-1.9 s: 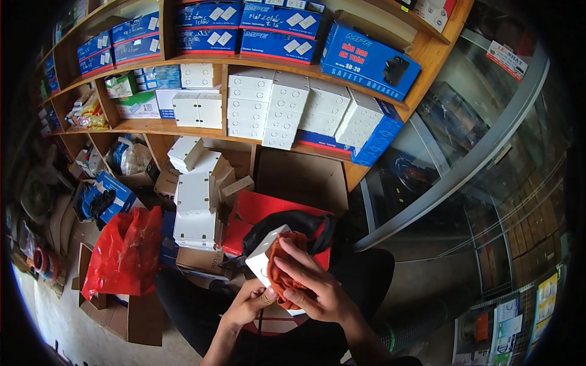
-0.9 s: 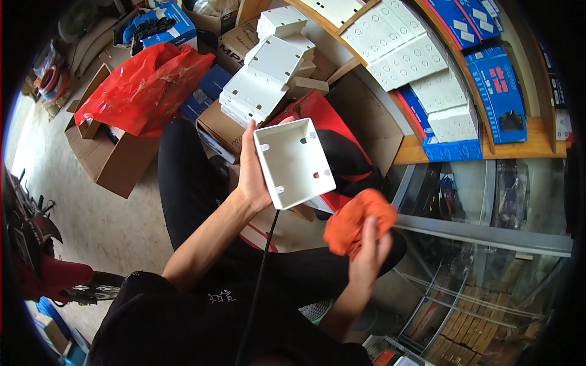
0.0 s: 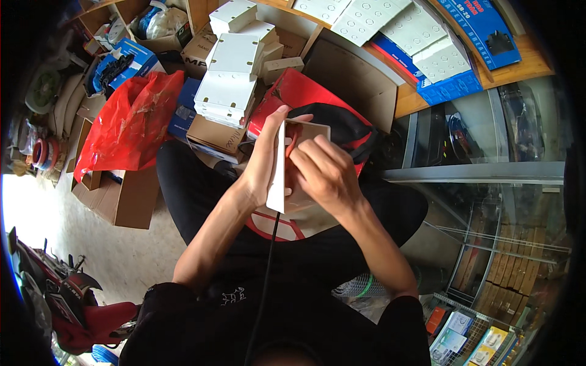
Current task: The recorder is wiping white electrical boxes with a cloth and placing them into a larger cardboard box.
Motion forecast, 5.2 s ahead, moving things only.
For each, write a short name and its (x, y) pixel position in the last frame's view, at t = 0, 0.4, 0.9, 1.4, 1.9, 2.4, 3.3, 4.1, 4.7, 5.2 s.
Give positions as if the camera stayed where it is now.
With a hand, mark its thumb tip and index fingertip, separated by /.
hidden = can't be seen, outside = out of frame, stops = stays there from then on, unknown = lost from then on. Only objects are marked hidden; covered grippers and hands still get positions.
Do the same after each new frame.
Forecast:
orange cloth: (292, 151) (300, 185) (340, 191) (382, 164) (402, 119) (322, 114) (379, 102) (324, 93) (336, 90) (317, 106)
white square electrical box: (298, 167) (285, 164) (252, 97) (230, 98) (224, 94) stops
white square electrical box: hidden hidden hidden hidden hidden (296, 111) (360, 74) (336, 143) (326, 143) (316, 143)
left hand: (276, 106)/(311, 119) (286, 113)/(298, 118) (276, 133)/(267, 68) (242, 126)/(254, 83) (236, 118)/(257, 80) (311, 147)/(305, 113) (306, 100)/(301, 91) (291, 86)/(332, 89) (276, 96)/(316, 112) (278, 96)/(314, 105)
right hand: (299, 164)/(296, 157) (295, 189)/(286, 181) (353, 185)/(342, 174) (392, 163)/(389, 163) (399, 100)/(403, 93) (320, 112)/(315, 105) (372, 82)/(367, 83) (325, 100)/(334, 68) (332, 112)/(320, 82) (315, 128)/(302, 103)

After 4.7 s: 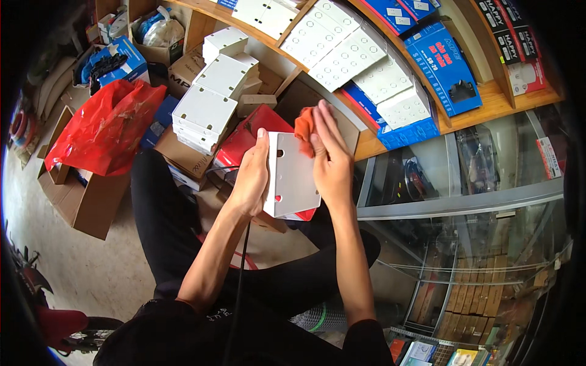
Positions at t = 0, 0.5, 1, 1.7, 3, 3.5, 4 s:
orange cloth: (307, 130) (288, 142) (255, 177) (284, 125) (347, 118) (347, 118) (378, 131)
white square electrical box: (293, 174) (283, 174) (271, 150) (267, 167) (345, 142) (352, 143) (376, 152)
left hand: (254, 128)/(286, 148) (254, 128)/(284, 141) (239, 129)/(264, 136) (234, 124)/(254, 128) (342, 85)/(332, 89) unknown
right hand: (300, 148)/(294, 122) (284, 160)/(276, 137) (267, 196)/(258, 178) (273, 160)/(264, 133) (341, 137)/(346, 115) (356, 142)/(364, 124) (376, 143)/(383, 130)

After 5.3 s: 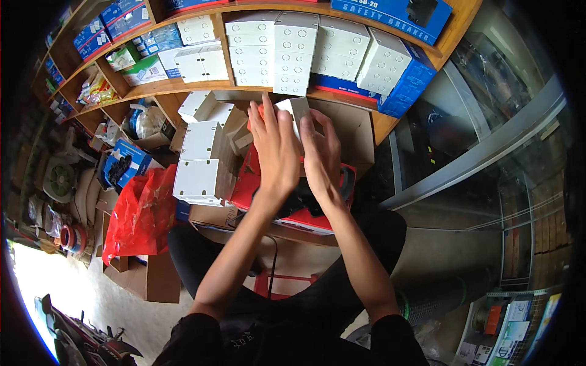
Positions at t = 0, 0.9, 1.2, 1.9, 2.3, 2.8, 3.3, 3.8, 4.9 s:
orange cloth: (259, 115) (244, 141) (235, 134) (270, 113) (253, 82) (330, 124) (310, 106) (289, 93) (302, 124)
white square electrical box: (293, 124) (267, 111) (276, 115) (301, 137) (283, 148) (303, 169) (301, 154) (269, 173) (269, 153)
left hand: (284, 116)/(262, 100) (234, 117)/(254, 114) (209, 118)/(223, 102) (255, 82)/(260, 67) (244, 83)/(261, 86) (318, 141)/(322, 116) (290, 110)/(301, 94) (271, 55)/(283, 66) (239, 129)/(244, 162)
right hand: (302, 125)/(308, 115) (323, 120)/(303, 112) (320, 116)/(303, 109) (347, 112)/(328, 121) (326, 113)/(308, 126) (354, 111)/(310, 129) (342, 109)/(324, 99) (250, 166)/(281, 114) (292, 123)/(298, 131)

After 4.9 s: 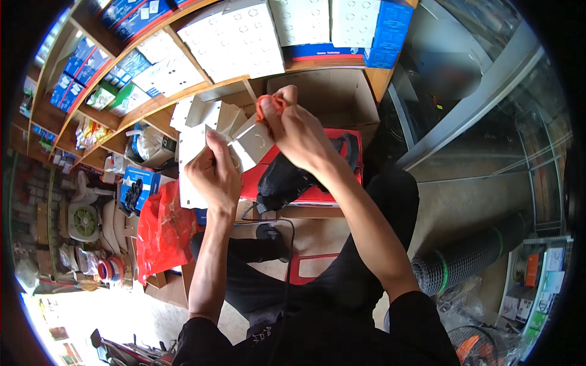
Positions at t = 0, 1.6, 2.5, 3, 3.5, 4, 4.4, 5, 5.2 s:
orange cloth: (269, 107) (241, 139) (238, 179) (241, 150) (246, 163) (250, 152) (243, 167) (246, 142) (247, 165)
white square electrical box: (245, 146) (191, 144) (236, 136) (235, 153) (251, 154) (243, 156) (232, 147) (242, 146) (234, 146)
left hand: (206, 133)/(224, 163) (167, 147)/(185, 123) (193, 140)/(219, 123) (202, 152)/(231, 127) (216, 148)/(246, 136) (216, 135)/(240, 140) (204, 127)/(231, 126) (215, 126)/(239, 116) (207, 129)/(228, 121)
right hand: (256, 110)/(269, 115) (243, 146)/(233, 130) (228, 179)/(232, 168) (235, 142)/(242, 137) (257, 175)/(253, 147) (265, 161)/(255, 157) (248, 168)/(242, 154) (267, 151)/(263, 147) (262, 177)/(254, 172)

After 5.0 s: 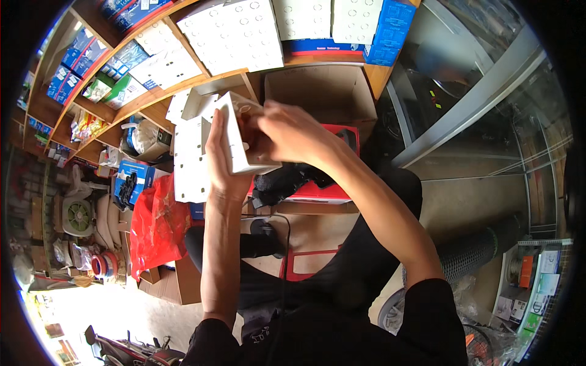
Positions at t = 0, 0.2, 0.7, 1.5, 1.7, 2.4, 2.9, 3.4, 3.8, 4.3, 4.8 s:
orange cloth: (249, 130) (249, 154) (243, 127) (260, 139) (249, 125) (247, 167) (248, 170) (244, 167) (256, 174) (251, 173) (267, 151)
white square electrical box: (245, 134) (237, 134) (237, 139) (257, 163) (252, 147) (246, 151) (249, 154) (245, 153) (232, 162) (232, 159) (243, 165)
left hand: (219, 113)/(243, 103) (210, 116)/(232, 108) (204, 122)/(225, 108) (229, 130)/(259, 124) (216, 124)/(245, 112) (217, 128)/(249, 122) (215, 137)/(246, 126) (208, 141)/(243, 129) (198, 146)/(226, 131) (225, 163)/(246, 148) (234, 152)/(261, 148)
right hand: (271, 141)/(266, 136) (264, 167)/(256, 161) (253, 142)/(248, 118) (260, 113)/(257, 106) (252, 122)/(251, 102) (266, 176)/(249, 181) (250, 157)/(246, 145) (248, 175)/(239, 162) (261, 182)/(247, 177) (253, 179)/(234, 167) (263, 158)/(247, 142)

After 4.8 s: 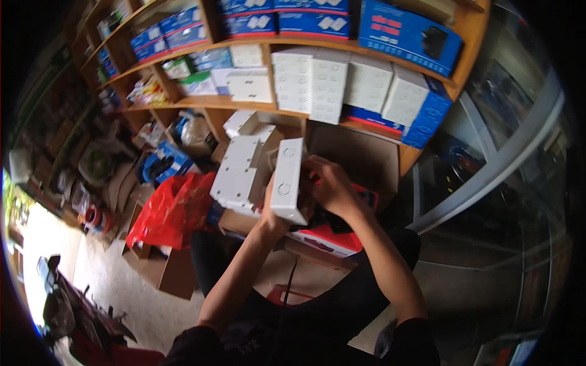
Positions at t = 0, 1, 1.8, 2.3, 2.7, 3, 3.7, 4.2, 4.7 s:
orange cloth: (311, 178) (306, 183) (313, 132) (270, 106) (323, 125) (336, 132) (296, 114) (317, 118) (302, 118)
white square electrical box: (290, 181) (282, 165) (285, 123) (307, 135) (312, 137) (323, 129) (304, 143) (323, 138) (326, 139)
left hand: (289, 169)/(308, 174) (277, 147)/(300, 159) (286, 110)/(311, 116) (281, 97)/(270, 98) (325, 119)/(328, 98) (330, 123)/(332, 98) (286, 72)/(297, 92) (318, 118)/(313, 100) (321, 123)/(315, 98)
right hand: (306, 183)/(300, 166) (303, 174)/(285, 178) (318, 122)/(310, 129) (343, 116)/(321, 123) (348, 112)/(321, 113) (350, 108)/(324, 105) (334, 118)/(312, 121) (355, 122)/(335, 116) (348, 122)/(330, 118)

